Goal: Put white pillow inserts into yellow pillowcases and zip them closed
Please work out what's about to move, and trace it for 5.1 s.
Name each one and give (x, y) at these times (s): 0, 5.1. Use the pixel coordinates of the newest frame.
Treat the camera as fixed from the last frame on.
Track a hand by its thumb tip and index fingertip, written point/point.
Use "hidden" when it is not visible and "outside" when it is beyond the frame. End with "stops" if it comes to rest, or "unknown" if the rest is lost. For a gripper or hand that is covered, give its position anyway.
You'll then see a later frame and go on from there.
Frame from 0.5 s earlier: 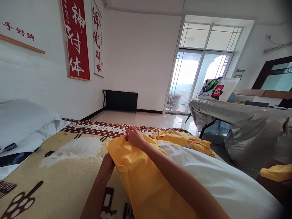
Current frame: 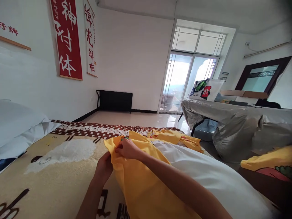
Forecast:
yellow rabbit-print pillowcase: (141, 179) (138, 185)
left hand: (115, 151)/(119, 150) (112, 175)/(112, 169)
right hand: (117, 151)/(119, 154) (164, 190)/(159, 189)

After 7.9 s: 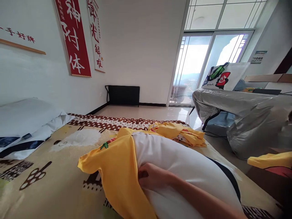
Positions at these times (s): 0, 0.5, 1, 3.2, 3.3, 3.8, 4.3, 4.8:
yellow rabbit-print pillowcase: (118, 170) (121, 169) (129, 166) (123, 163) (123, 163) (131, 157) (122, 167) (121, 161)
white pillow insert with navy stripe: (182, 170) (187, 174) (191, 172) (184, 166) (185, 166) (188, 171) (184, 170) (166, 169)
right hand: (140, 184)/(137, 185) (139, 176)/(137, 176) (150, 175)/(143, 174) (134, 153)/(133, 155) (134, 155)/(134, 155) (144, 144)/(143, 147) (138, 155)/(140, 156) (136, 128)/(137, 129)

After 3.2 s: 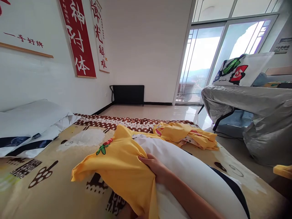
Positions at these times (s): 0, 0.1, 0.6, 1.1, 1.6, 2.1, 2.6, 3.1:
yellow rabbit-print pillowcase: (124, 168) (124, 168) (134, 161) (124, 171) (124, 164) (121, 144) (134, 78) (144, 31)
white pillow insert with navy stripe: (194, 176) (194, 176) (198, 181) (193, 180) (172, 176) (169, 168) (221, 166) (209, 170)
right hand: (136, 158)/(136, 159) (136, 160)/(137, 160) (147, 148)/(146, 150) (141, 160)/(143, 161) (139, 129)/(141, 130) (143, 113)/(149, 118) (202, 8)/(233, 23) outside

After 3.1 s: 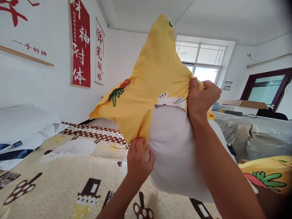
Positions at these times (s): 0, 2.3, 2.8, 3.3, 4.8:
yellow rabbit-print pillowcase: (148, 82) (113, 93) (129, 162) (131, 160) (135, 159)
white pillow insert with navy stripe: (178, 152) (177, 166) (196, 181) (191, 173) (188, 174)
right hand: (193, 80)/(198, 92) (173, 117)/(177, 125) (155, 146)/(159, 143) (140, 140)/(142, 144) (153, 134)/(156, 138)

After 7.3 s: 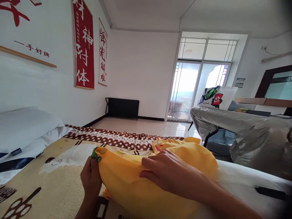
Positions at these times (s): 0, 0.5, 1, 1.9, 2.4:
yellow rabbit-print pillowcase: (146, 186) (159, 182) (141, 159) (114, 176) (122, 185)
white pillow insert with navy stripe: (242, 189) outside outside (206, 202) (206, 208)
left hand: (94, 156)/(98, 162) (81, 164)/(89, 168) (84, 105)/(81, 120) (151, 151)/(150, 149) (155, 150)/(157, 150)
right hand: (141, 170)/(150, 172) (221, 209)/(222, 175) (218, 142)/(216, 134) (159, 183)/(151, 163) (152, 182)/(148, 175)

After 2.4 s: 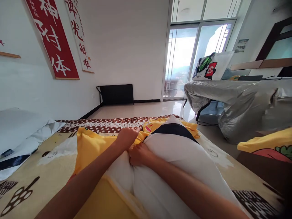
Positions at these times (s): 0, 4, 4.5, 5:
yellow rabbit-print pillowcase: (98, 167) (121, 156) (123, 150) (129, 145)
white pillow insert with navy stripe: (171, 173) (169, 215) (162, 193) (127, 197)
left hand: (132, 133)/(135, 132) (76, 155)/(76, 157) (133, 181)/(143, 179) (95, 165)/(90, 154)
right hand: (131, 159)/(130, 154) (135, 153)/(138, 145) unknown

